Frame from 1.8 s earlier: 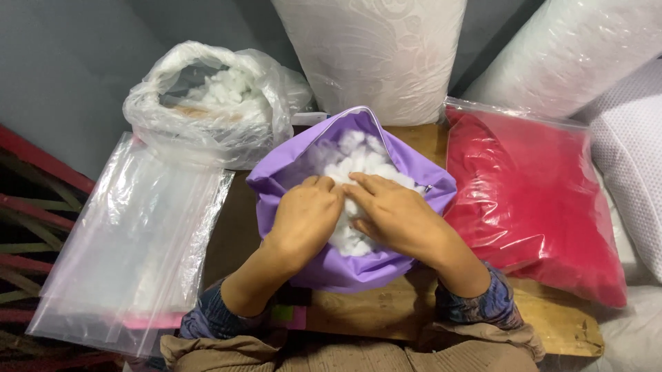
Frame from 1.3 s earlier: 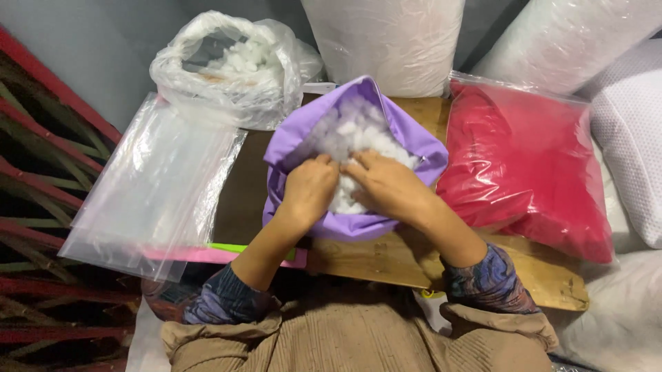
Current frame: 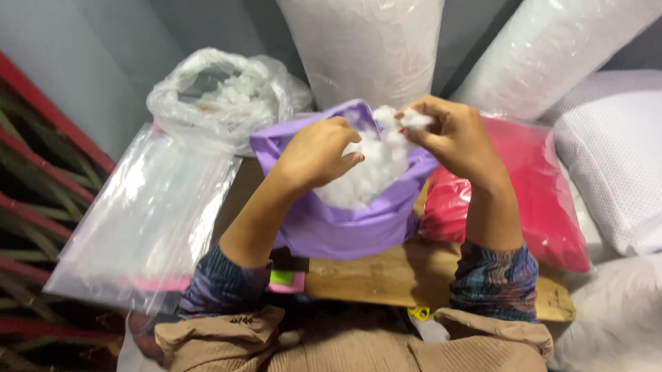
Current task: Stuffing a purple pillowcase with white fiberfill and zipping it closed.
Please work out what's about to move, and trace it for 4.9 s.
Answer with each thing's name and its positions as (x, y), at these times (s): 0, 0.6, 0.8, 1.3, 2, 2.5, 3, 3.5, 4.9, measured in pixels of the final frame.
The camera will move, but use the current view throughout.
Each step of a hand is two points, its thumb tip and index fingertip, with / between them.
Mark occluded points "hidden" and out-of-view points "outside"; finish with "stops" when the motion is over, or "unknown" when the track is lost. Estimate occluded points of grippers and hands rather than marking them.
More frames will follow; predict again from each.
white fiberfill clump: (393, 134) (357, 129) (360, 130) (363, 141) (364, 139) (376, 135) (358, 146) (364, 136) (396, 167)
left hand: (358, 156)/(357, 143) (343, 144)/(349, 110) (337, 143)/(345, 113) (340, 143)/(351, 120) (332, 144)/(334, 101) (335, 147)/(336, 99) (346, 149)/(340, 100) (362, 166)/(352, 111) (339, 148)/(333, 135)
right hand: (401, 140)/(398, 124) (369, 131)/(367, 116) (380, 125)/(385, 121) (380, 146)/(384, 141) (386, 151)/(404, 108) (409, 132)/(410, 129) (361, 154)/(365, 152) (373, 148)/(384, 141) (405, 176)/(433, 135)

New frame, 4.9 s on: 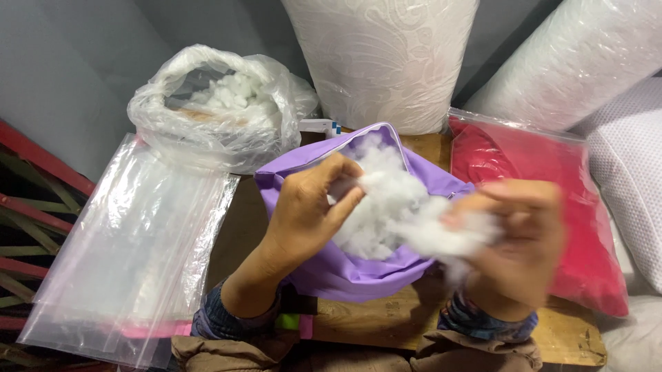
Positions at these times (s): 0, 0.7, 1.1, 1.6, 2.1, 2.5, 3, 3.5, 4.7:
white fiberfill clump: (440, 227) (391, 194) (395, 196) (414, 202) (492, 195) (402, 198) (397, 188) (382, 195) (379, 212)
left hand: (363, 191)/(356, 177) (369, 202)/(375, 168) (395, 225)/(381, 178) (368, 204)/(362, 209) (344, 178)/(343, 170) (378, 228)/(390, 167) (367, 207)/(375, 163) (390, 234)/(380, 152) (355, 227)/(383, 159)
right hand: (454, 245)/(493, 194) (386, 221)/(393, 166) (427, 205)/(404, 183) (425, 199)/(427, 186) (496, 201)/(513, 182) (421, 208)/(423, 186) (411, 200)/(423, 178) (414, 193)/(392, 182) (388, 221)/(369, 207)

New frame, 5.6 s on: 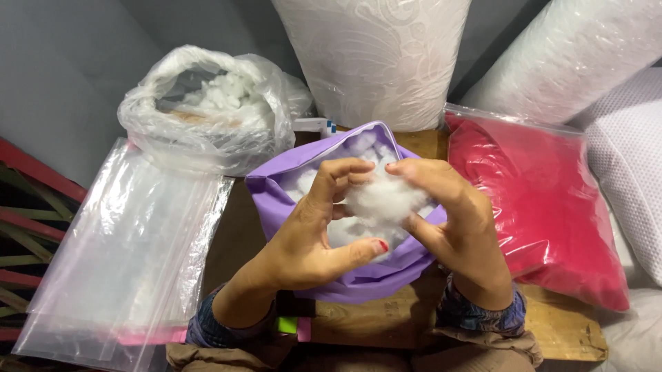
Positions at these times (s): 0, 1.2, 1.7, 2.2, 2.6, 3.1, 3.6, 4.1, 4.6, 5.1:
white fiberfill clump: (383, 196) (415, 190) (355, 194) (364, 187) (352, 180) (359, 177) (373, 175) (364, 174) (369, 185) (369, 180)
left hand: (384, 249)/(370, 170) (339, 199)/(346, 198) (329, 207)/(330, 202) (338, 190)/(340, 161) (320, 177)/(325, 159) (312, 210)/(311, 180) (334, 190)/(330, 191) (322, 167)/(330, 158) (358, 198)/(356, 184) (312, 170)/(324, 167)
right hand: (397, 209)/(405, 170) (473, 202)/(479, 186) (373, 230)/(368, 209) (393, 219)/(384, 197) (357, 224)/(343, 187) (395, 188)/(386, 175) (415, 185)/(414, 180) (381, 225)/(368, 201) (370, 205)/(369, 176) (400, 166)/(397, 141)

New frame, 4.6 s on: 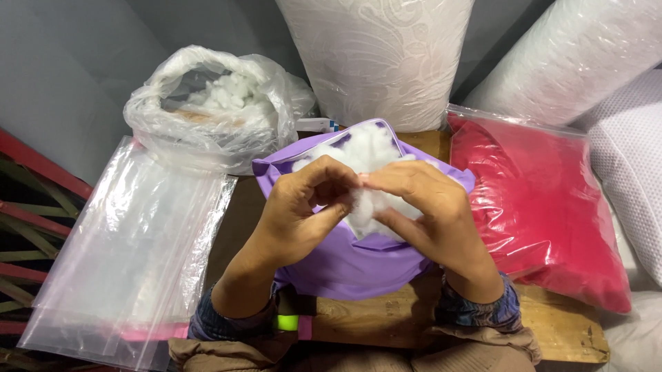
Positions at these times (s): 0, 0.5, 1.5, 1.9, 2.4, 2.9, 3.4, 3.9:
purple pillowcase: (360, 215) (360, 215) (360, 215) (356, 218) (356, 219) (360, 205) (336, 185) (336, 180)
white fiberfill clump: (367, 191) (368, 185) (371, 184) (356, 187) (355, 200) (364, 205) (332, 172) (338, 169)
left hand: (357, 203)/(355, 189) (313, 176)/(325, 172) (370, 191)/(368, 174) (348, 225)/(339, 206) (313, 173)/(295, 163) (328, 158)/(340, 148) (262, 171)/(261, 164) (283, 153)/(265, 134)
right hand: (369, 210)/(368, 182) (398, 172)/(395, 148) (365, 216)/(365, 162) (362, 238)/(355, 199) (352, 261)/(354, 231) (357, 222)/(358, 207) (322, 206)/(313, 172) (363, 205)/(352, 171)

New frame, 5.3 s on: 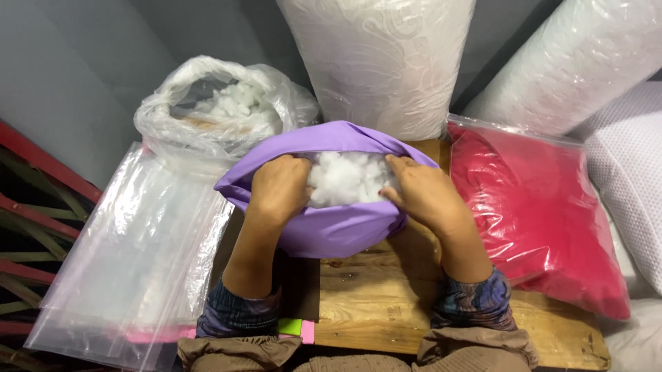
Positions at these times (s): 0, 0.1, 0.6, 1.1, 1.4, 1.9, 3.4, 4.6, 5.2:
white fiberfill clump: (346, 178) (346, 178) (350, 175) (382, 154) (343, 167) (334, 166) (345, 156) (342, 147) (348, 163)
left hand: (303, 192)/(300, 176) (309, 192)/(305, 175) (383, 215)/(381, 171) (356, 190)/(356, 164) (338, 179)/(339, 130) (313, 151)/(313, 148) (334, 179)/(324, 170) (358, 174)/(351, 141) (335, 203)/(336, 175)
right hand: (384, 191)/(386, 160) (374, 200)/(383, 157) (401, 184)/(409, 183) (395, 163)/(399, 162) (350, 178)/(349, 171) (369, 186)/(355, 162) (389, 187)/(376, 135) (352, 176)/(344, 175) (368, 186)/(362, 160)

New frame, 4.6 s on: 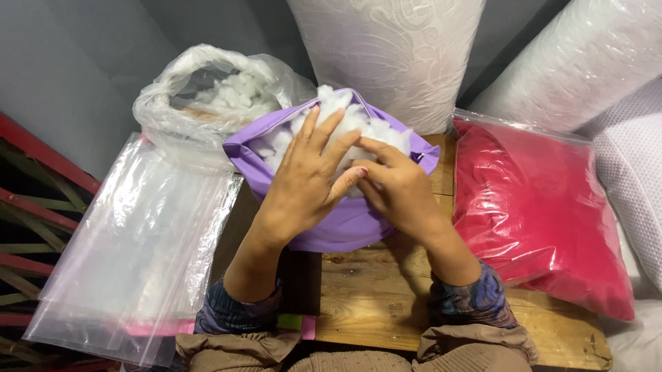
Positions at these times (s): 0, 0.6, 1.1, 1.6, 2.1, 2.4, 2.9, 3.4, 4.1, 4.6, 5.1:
purple pillowcase: (331, 176) (331, 176) (331, 176) (331, 176) (331, 176) (331, 176) (331, 176) (331, 173) (349, 207) (345, 219) (339, 191)
white fiberfill clump: (346, 139) (352, 156) (422, 128) (406, 139) (410, 125) (355, 146) (341, 143) (339, 143) (362, 209) (356, 187) (320, 164)
left hand: (363, 168)/(357, 133) (338, 197)/(340, 169) (354, 185)/(345, 146) (376, 172)/(368, 128) (321, 137)/(321, 130) (309, 141)/(320, 132) (320, 151)/(325, 150) (335, 174)/(337, 143) (348, 244)/(343, 224) (340, 195)/(350, 162) (253, 159)/(254, 153)
right hand: (356, 170)/(348, 168) (373, 181)/(367, 153) (425, 139)/(432, 120) (415, 155)/(412, 123) (417, 133)/(429, 122) (401, 170)/(372, 128) (354, 164)/(356, 161) (341, 198)/(340, 163) (376, 249)/(384, 227) (376, 211)/(363, 157) (325, 192)/(310, 167)

